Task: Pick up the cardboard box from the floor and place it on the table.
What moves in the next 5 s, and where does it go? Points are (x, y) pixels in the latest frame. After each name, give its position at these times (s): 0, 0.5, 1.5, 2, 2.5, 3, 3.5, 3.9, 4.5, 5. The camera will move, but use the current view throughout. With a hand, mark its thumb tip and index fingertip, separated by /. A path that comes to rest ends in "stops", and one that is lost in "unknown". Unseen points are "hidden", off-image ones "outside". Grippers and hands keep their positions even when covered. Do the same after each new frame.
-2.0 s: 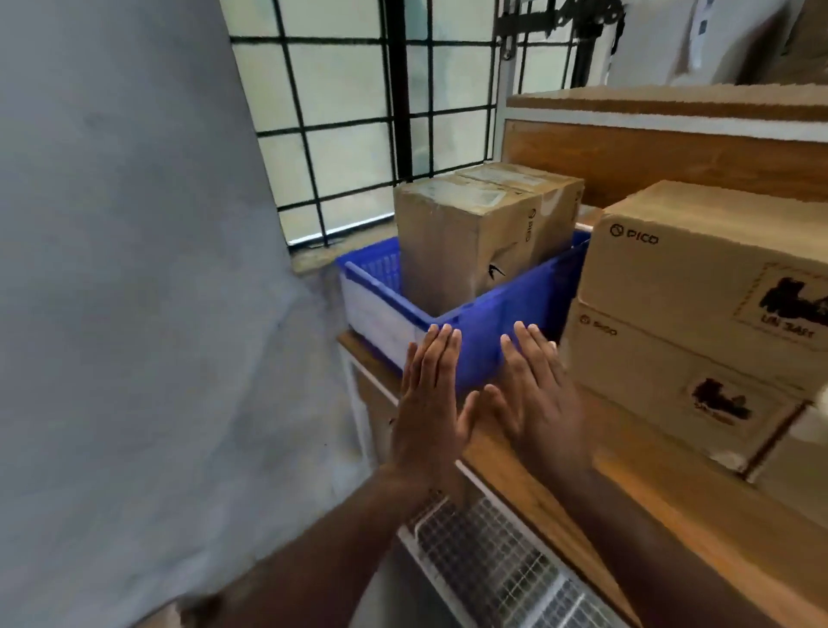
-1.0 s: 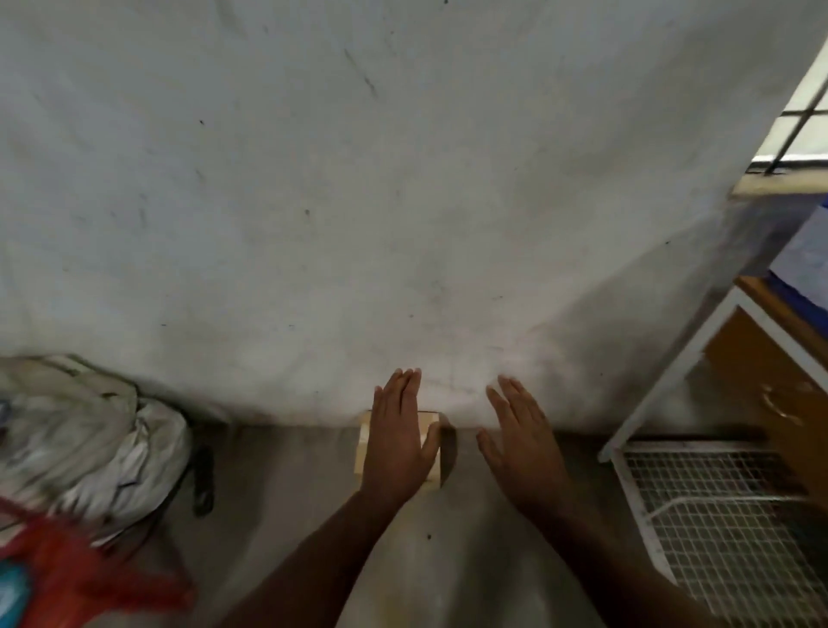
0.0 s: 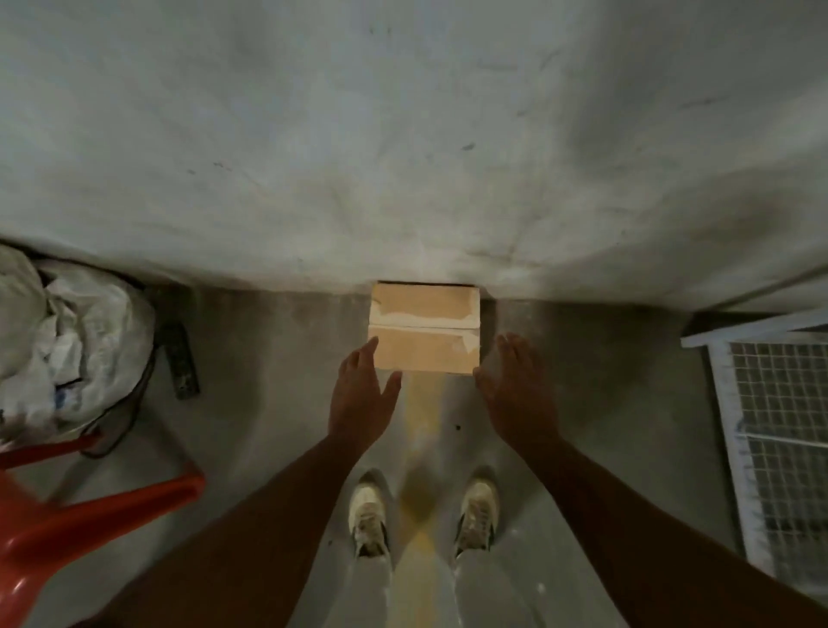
brown PICO cardboard box: (424, 328) (424, 328) (490, 301) outside hidden hidden hidden hidden hidden hidden
left hand: (398, 370)/(372, 336) (397, 356)/(371, 336) (433, 281)/(388, 269) outside unknown
right hand: (477, 373)/(501, 341) (452, 356)/(473, 336) (569, 301)/(596, 288) unknown

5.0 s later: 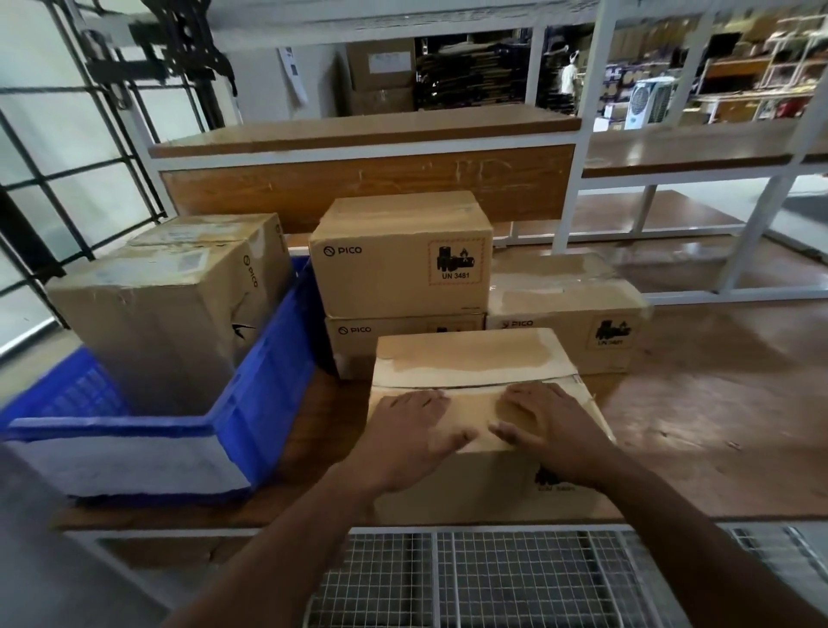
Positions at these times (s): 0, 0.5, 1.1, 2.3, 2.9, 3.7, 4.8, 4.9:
brown PICO cardboard box: (476, 425) (480, 419) (479, 421) (479, 421) (475, 395) (483, 395) stops
left hand: (473, 429)/(450, 389) (465, 395)/(439, 358) (449, 379)/(412, 345) (429, 364)/(383, 335) (421, 369)/(374, 350) (469, 376)/(442, 312) (449, 338)/(434, 307) (449, 340)/(424, 307)
right hand: (488, 428)/(500, 383) (475, 393)/(489, 365) (485, 374)/(516, 342) (515, 360)/(545, 338) (527, 360)/(575, 312) (463, 388)/(471, 325) (470, 337)/(477, 314) (490, 333)/(503, 317)

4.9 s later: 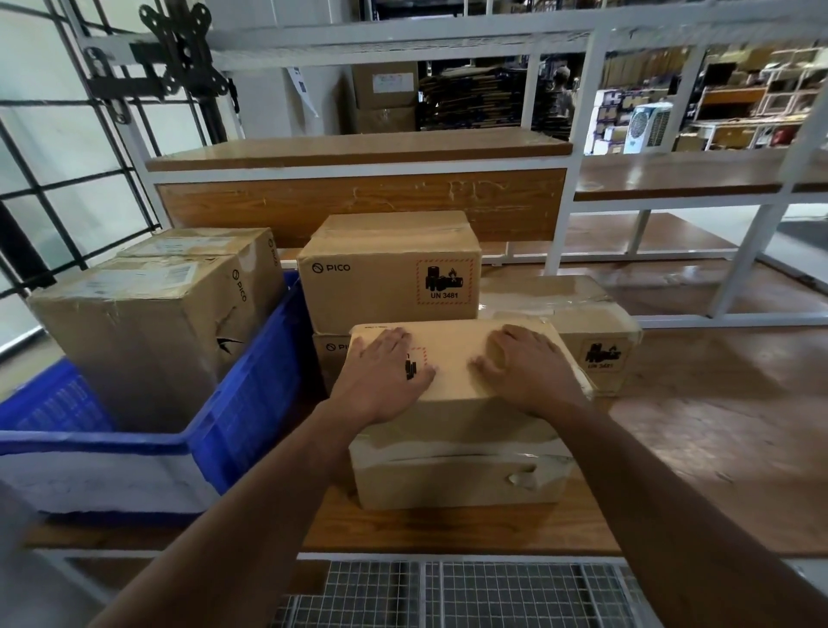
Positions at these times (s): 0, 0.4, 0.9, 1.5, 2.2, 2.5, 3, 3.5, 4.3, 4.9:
brown PICO cardboard box: (463, 414) (462, 413) (462, 413) (461, 416) (456, 449) (455, 453) (456, 449) (454, 445) (454, 439) (454, 421)
left hand: (433, 362)/(409, 327) (434, 360)/(423, 328) (437, 357)/(422, 324) (409, 353)/(354, 335) (383, 426)/(351, 417) (400, 445)/(372, 425) (442, 423)/(429, 394) (425, 404)/(404, 367) (397, 405)/(356, 386) (414, 419)/(335, 344)
right hand: (474, 356)/(489, 339) (471, 354)/(480, 328) (458, 354)/(474, 328) (499, 345)/(544, 330) (531, 411)/(569, 407) (516, 441)/(545, 419) (467, 413)/(470, 398) (480, 399)/(504, 369) (514, 391)/(553, 355) (493, 424)/(558, 346)

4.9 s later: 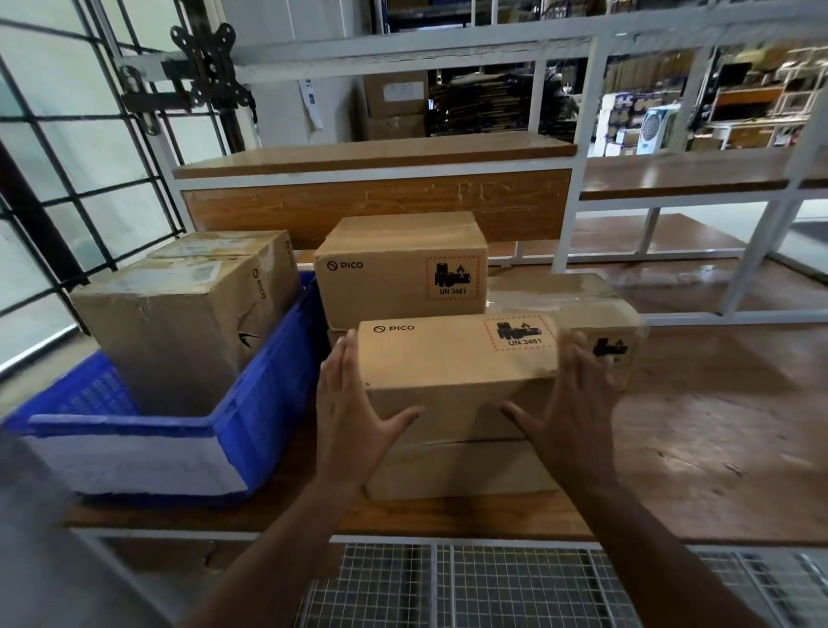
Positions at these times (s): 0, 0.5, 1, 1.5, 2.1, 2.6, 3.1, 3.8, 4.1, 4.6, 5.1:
brown PICO cardboard box: (461, 404) (464, 400) (462, 401) (461, 399) (463, 399) (460, 401) (448, 385) (432, 387) stops
left hand: (423, 403)/(349, 332) (456, 383)/(429, 339) (438, 381)/(407, 331) (433, 382)/(410, 351) (459, 390)/(438, 342) (434, 381)/(399, 340) (381, 386)/(345, 359) (371, 382)/(341, 347) (394, 345)/(382, 305) (394, 344)/(378, 316) (372, 405)/(324, 368)
right hand: (498, 409)/(559, 334) (455, 351)/(458, 352) (488, 357)/(505, 346) (490, 381)/(511, 353) (467, 381)/(481, 352) (497, 391)/(544, 345) (521, 379)/(547, 353) (444, 353)/(453, 311) (453, 350)/(463, 309) (453, 346)/(466, 316) (474, 392)/(519, 344)

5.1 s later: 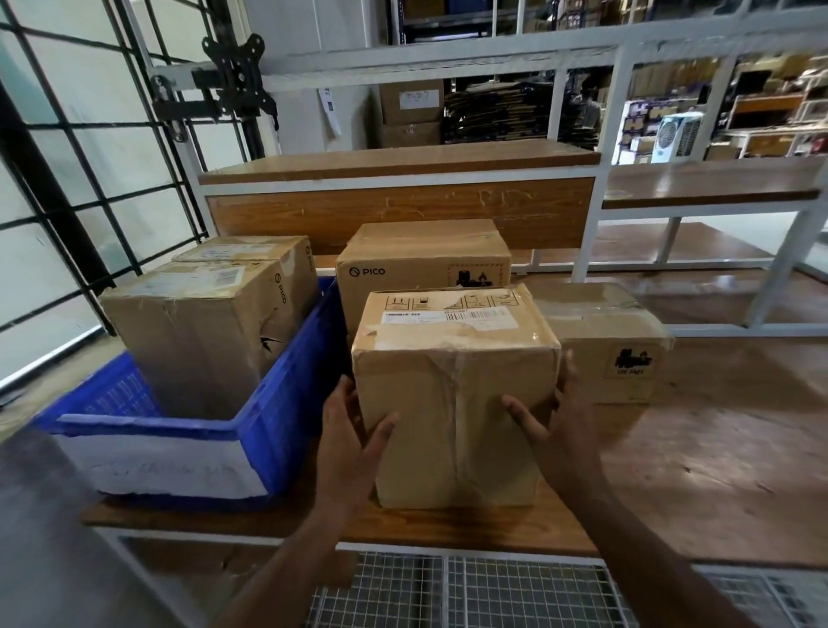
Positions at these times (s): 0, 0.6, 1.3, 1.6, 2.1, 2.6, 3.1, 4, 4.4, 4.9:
brown PICO cardboard box: (455, 395) (455, 392) (471, 400) (469, 418) (467, 416) (466, 416) (495, 401) (669, 362) (699, 269) (628, 281)
left hand: (397, 413)/(348, 374) (361, 424)/(364, 413) (360, 380)/(383, 362) (390, 356)/(366, 324) (437, 390)/(409, 342) (430, 395)/(366, 329) (409, 473)/(400, 481) (651, 465)/(548, 374) (668, 358)/(578, 291) (589, 287)/(542, 236)
right hand: (501, 403)/(546, 354) (541, 397)/(531, 398) (596, 359)/(546, 357) (544, 352)/(555, 319) (469, 384)/(496, 348) (466, 384)/(494, 345) (513, 374)/(545, 332) (787, 363)/(790, 375) (816, 286)/outside (702, 255)/(713, 236)

